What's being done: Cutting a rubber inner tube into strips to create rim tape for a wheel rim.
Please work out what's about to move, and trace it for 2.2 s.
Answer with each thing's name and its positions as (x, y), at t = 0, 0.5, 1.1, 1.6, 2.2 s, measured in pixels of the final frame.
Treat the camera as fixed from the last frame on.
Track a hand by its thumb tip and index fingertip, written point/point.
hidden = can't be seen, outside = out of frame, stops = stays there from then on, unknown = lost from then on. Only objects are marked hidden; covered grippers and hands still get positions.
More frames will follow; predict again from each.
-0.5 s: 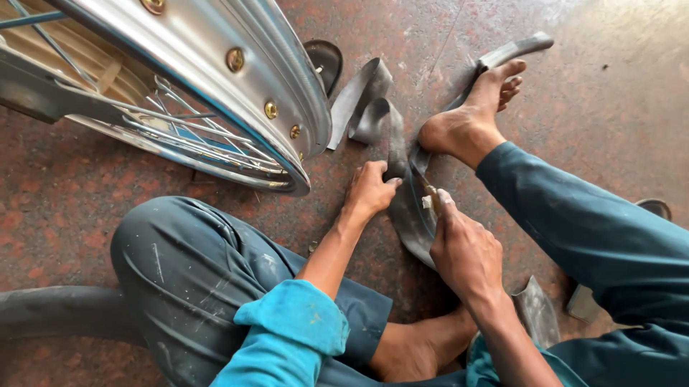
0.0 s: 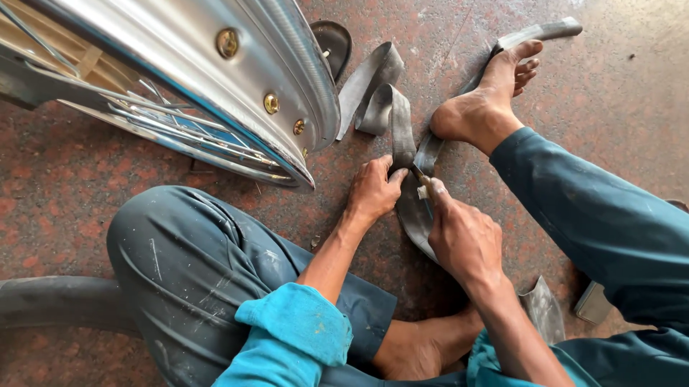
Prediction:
small knife: (423, 184) (417, 187) (409, 179) (431, 186) (417, 179)
right hand: (437, 207)/(433, 193) (436, 215)/(423, 182) (427, 197)/(419, 176) (447, 218)/(443, 193) (436, 203)/(429, 183)

